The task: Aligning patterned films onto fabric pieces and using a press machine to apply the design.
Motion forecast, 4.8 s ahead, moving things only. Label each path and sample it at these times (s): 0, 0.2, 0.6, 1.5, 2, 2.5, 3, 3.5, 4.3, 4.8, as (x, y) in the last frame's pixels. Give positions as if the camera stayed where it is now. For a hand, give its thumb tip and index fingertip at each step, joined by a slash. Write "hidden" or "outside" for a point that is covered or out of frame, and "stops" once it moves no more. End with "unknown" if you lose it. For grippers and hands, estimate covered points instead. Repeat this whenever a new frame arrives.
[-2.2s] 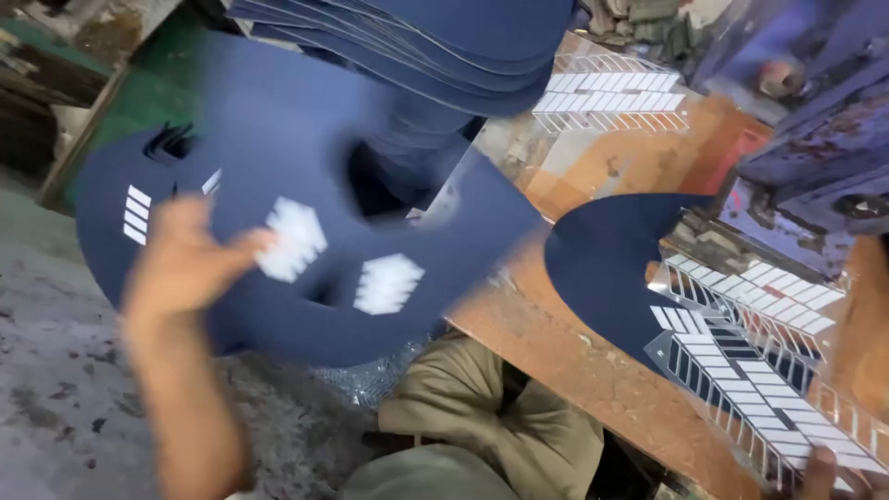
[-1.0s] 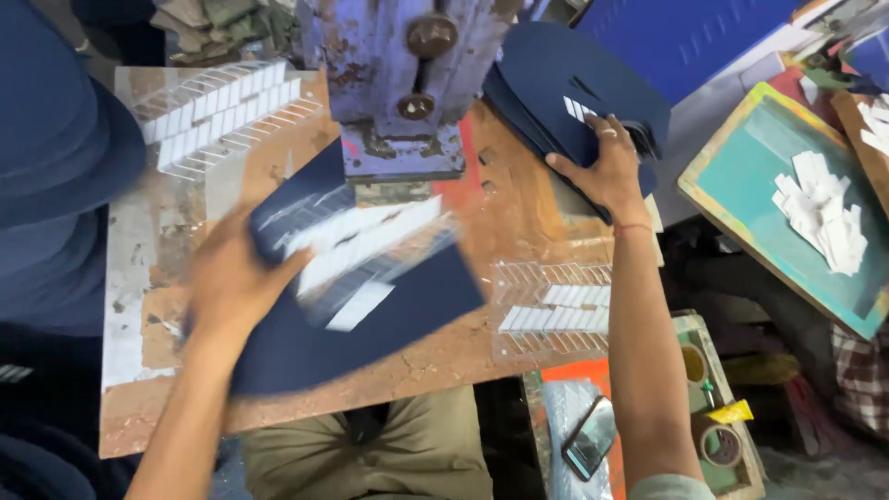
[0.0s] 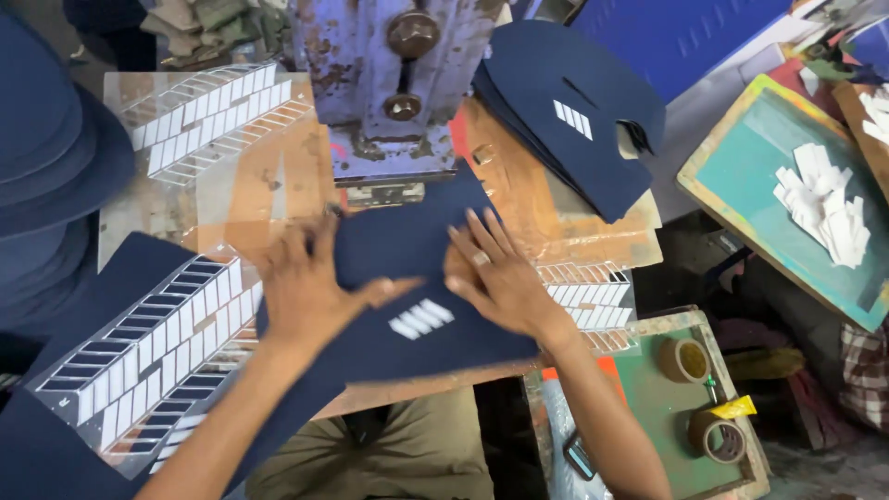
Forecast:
navy fabric shoe upper: (132, 375) (132, 375) (132, 375) (132, 375) (132, 375) (132, 375) (132, 375) (201, 441) (321, 373) (316, 375)
navy fabric shoe upper: (403, 285) (384, 256) (392, 266) (375, 259) stops
clear film with white stripes: (583, 306) (583, 306) (583, 306) (379, 234) (377, 228) (382, 226) (373, 217) stops
clear film with white stripes: (153, 354) (153, 354) (153, 354) (153, 354) (153, 354) (153, 354) (153, 354) (196, 424) (321, 488) (531, 244)
left hand: (388, 287)/(332, 216) (366, 232)/(314, 169) (374, 250)/(324, 196) (371, 298)/(308, 217) (361, 280)/(338, 233) (360, 281)/(341, 236) (230, 301)/(175, 251) (152, 470)/(158, 401) (308, 280)/(312, 290) (278, 365)/(264, 306)
right hand: (451, 284)/(454, 230) (428, 233)/(441, 187) (493, 281)/(516, 247) (450, 220)/(453, 203) (447, 207)/(452, 191) (448, 207)/(455, 190) (474, 260)/(488, 265) (406, 366)/(438, 261) (412, 480)/(381, 475) (580, 264)/(591, 263)

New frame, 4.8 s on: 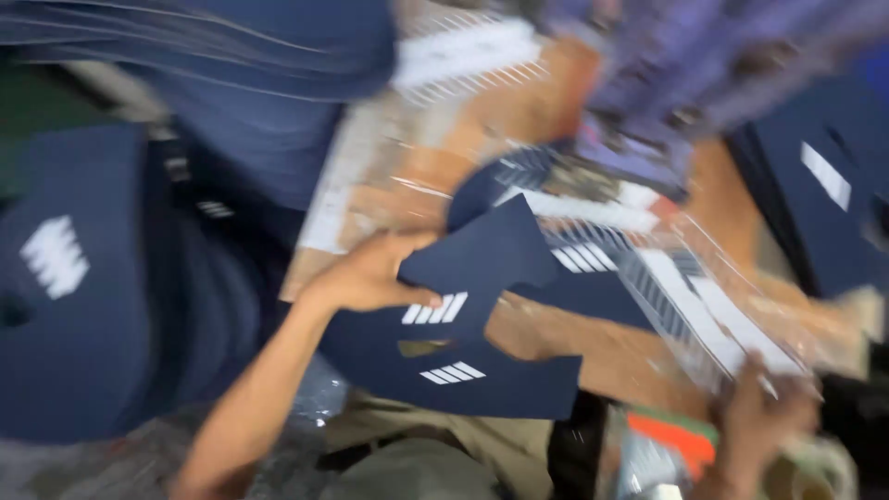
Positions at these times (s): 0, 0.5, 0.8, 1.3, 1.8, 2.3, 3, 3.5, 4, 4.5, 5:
navy fabric shoe upper: (451, 326) outside stops
navy fabric shoe upper: (569, 250) (569, 250) (599, 258) (567, 264) (382, 280) (370, 281) stops
navy fabric shoe upper: (827, 174) (827, 174) (827, 174) (888, 194) outside (582, 308) (578, 261) (576, 251) (609, 267) stops
clear film with white stripes: (576, 208) (576, 208) (605, 217) (571, 227) (375, 244) (349, 265) stops
clear film with white stripes: (708, 312) (712, 339) (714, 354) (789, 410) (789, 410) (789, 410) (748, 409) (771, 425) (590, 226) stops
left hand: (429, 302)/(437, 246) outside (529, 217)/(483, 125) (548, 209)/(520, 149) (396, 256)/(374, 181) (550, 296)/(541, 199) (552, 237)/(538, 169) (530, 264)/(535, 202) (534, 273)/(514, 167) (535, 260)/(532, 201) (536, 262)/(531, 201)

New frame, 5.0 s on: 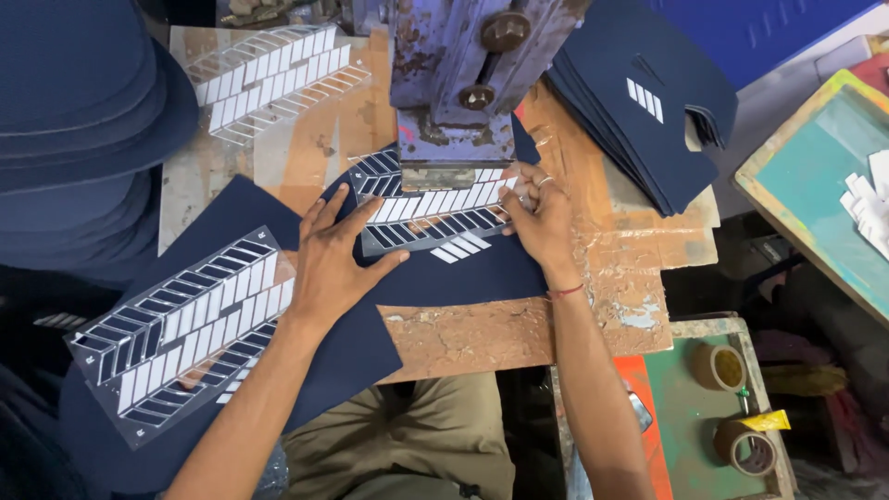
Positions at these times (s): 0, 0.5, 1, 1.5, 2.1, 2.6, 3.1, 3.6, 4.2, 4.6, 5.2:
navy fabric shoe upper: (222, 340) (222, 340) (222, 340) (222, 340) (222, 340) (222, 340) (255, 369) (427, 326) (390, 341) outside hidden
navy fabric shoe upper: (438, 243) (438, 243) (438, 243) (438, 243) (438, 243) (438, 243) (438, 243) (438, 243) (438, 243) (438, 243) (485, 231)
clear film with white stripes: (187, 336) (187, 336) (187, 336) (187, 336) (187, 336) (187, 336) (229, 362) (404, 318) (588, 331) (603, 321) (626, 305)
clear film with white stripes: (435, 201) (452, 202) (443, 207) (448, 206) (445, 197) (451, 184) (453, 183) (453, 183) (453, 183) (453, 183) (474, 197)
left hand: (405, 255)/(378, 200) (415, 250)/(384, 197) (413, 245)/(384, 194) (414, 244)/(386, 199) (415, 241)/(379, 194) (417, 231)/(382, 185) (202, 334)/(154, 330) (385, 265)/(382, 279) (360, 336)/(336, 280) outside (454, 184)/(393, 104)
right hand: (502, 190)/(507, 169) (588, 181)/(593, 175) (616, 185)/(591, 195) (578, 205)/(556, 221) (516, 266)/(516, 266) unknown

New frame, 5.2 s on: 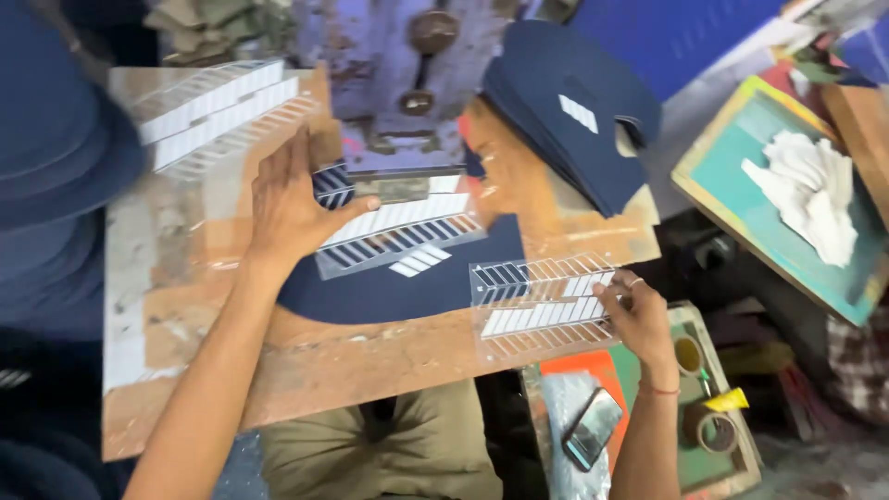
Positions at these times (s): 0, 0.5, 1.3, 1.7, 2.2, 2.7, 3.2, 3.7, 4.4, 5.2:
navy fabric shoe upper: (396, 250) (319, 293) (145, 369) stops
navy fabric shoe upper: (579, 111) (575, 94) (380, 303) (379, 246) (388, 246) (376, 245) stops
clear film with white stripes: (549, 306) (550, 309) (550, 309) (550, 309) (550, 309) (519, 327) (338, 234) (337, 217) stops
clear film with white stripes: (396, 218) (297, 279) (115, 369) stops
left hand: (371, 208)/(305, 139) (273, 275)/(214, 232) (348, 285)/(320, 221) (365, 229)/(312, 156) (372, 236)/(325, 186) (369, 291)/(341, 231) (368, 299)/(341, 257) (365, 285)/(336, 224) (358, 277)/(328, 226) (357, 278)/(327, 226)
right hand: (596, 288)/(605, 281) (551, 158)/(586, 121) (463, 385)/(441, 344) (424, 232)/(433, 181) (520, 271)/(552, 238) (571, 313)/(582, 302) (413, 217)/(422, 188) (414, 216)/(422, 194) stops

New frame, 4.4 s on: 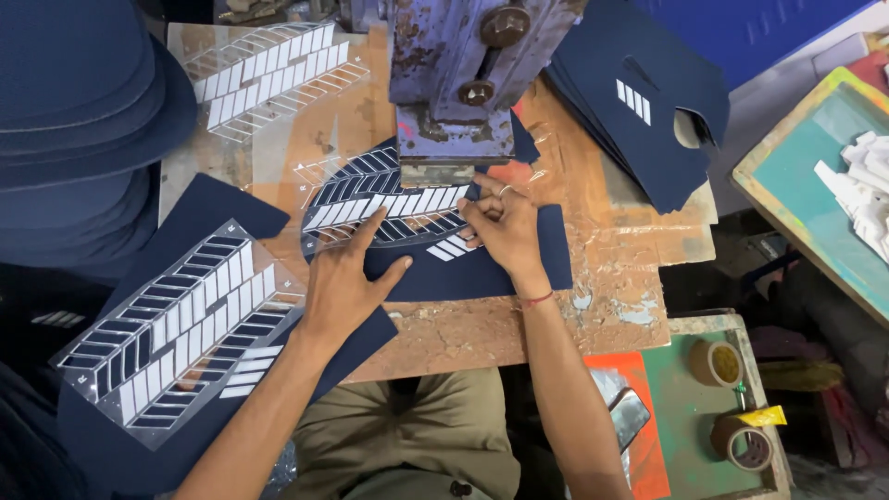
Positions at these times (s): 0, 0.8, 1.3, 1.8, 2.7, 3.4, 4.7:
navy fabric shoe upper: (208, 340) (208, 340) (208, 362) (382, 317) (5, 383) hidden hidden
navy fabric shoe upper: (438, 236) (438, 236) (438, 236) (438, 236) (438, 236) (458, 220) (223, 305)
navy fabric shoe upper: (636, 100) (636, 100) (636, 100) (636, 100) (636, 100) (636, 100) (439, 280)
clear film with white stripes: (389, 204) (392, 200) (386, 188) (386, 188) (386, 188) (422, 184) (165, 339)
clear film with white stripes: (178, 333) (178, 333) (179, 359) (368, 318) (554, 220) (603, 290) (615, 289)
left hand: (405, 260)/(380, 205) (405, 261)/(380, 205) (156, 352)/(94, 288) (355, 261)/(358, 267) outside (437, 182)/(384, 98) (434, 278)/(399, 201)
right hand: (461, 201)/(474, 176) (464, 204)/(474, 181) (504, 295)/(510, 274) (439, 283)/(478, 208) (591, 213)/(597, 203) (667, 280)/(676, 266) (519, 330)/(518, 284)

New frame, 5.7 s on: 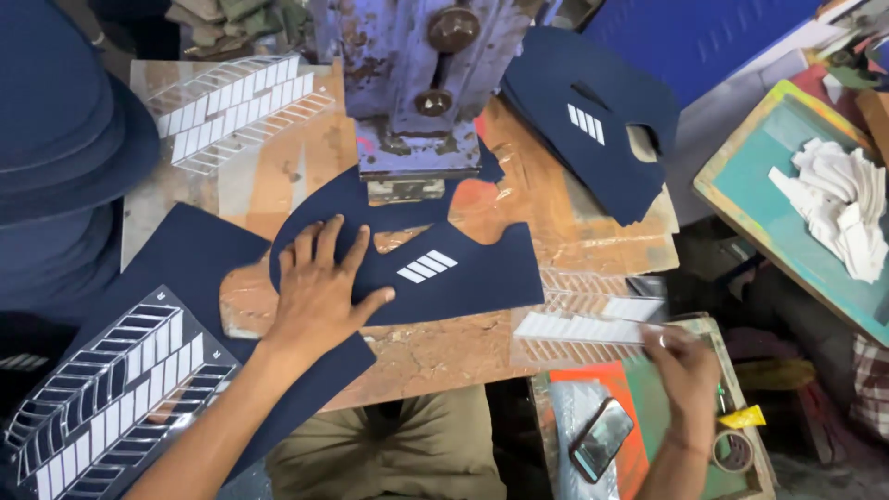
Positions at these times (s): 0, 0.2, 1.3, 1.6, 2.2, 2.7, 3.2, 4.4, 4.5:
navy fabric shoe upper: (174, 361) (174, 361) (174, 361) (174, 361) (220, 370) (228, 388) (190, 390) hidden hidden
navy fabric shoe upper: (406, 250) (402, 258) (406, 250) (406, 250) (406, 250) (406, 250) (406, 250) (416, 249) (429, 246)
clear film with white stripes: (122, 393) (122, 393) (122, 393) (122, 393) (154, 386) (198, 432) (352, 484) (583, 270) (594, 273)
clear film with white stripes: (586, 322) (621, 329) (358, 226) (357, 226) (360, 214) (360, 214) (360, 214) (390, 217) (387, 219)
left hand: (388, 291)/(359, 231) (387, 309)/(361, 242) (380, 293)/(351, 232) (380, 295)/(351, 234) (209, 318)/(170, 261) (221, 377)/(187, 334) (200, 348)/(195, 325) (384, 215)/(318, 143) (411, 207)/(356, 132)
right hand: (651, 333)/(657, 335) (706, 336)/(711, 339) (438, 221)/(441, 201) (438, 220)/(440, 199) (475, 291)/(478, 275) (263, 343)/(252, 315) (439, 376)/(433, 372) (576, 287)/(582, 289) (583, 292)/(587, 296)

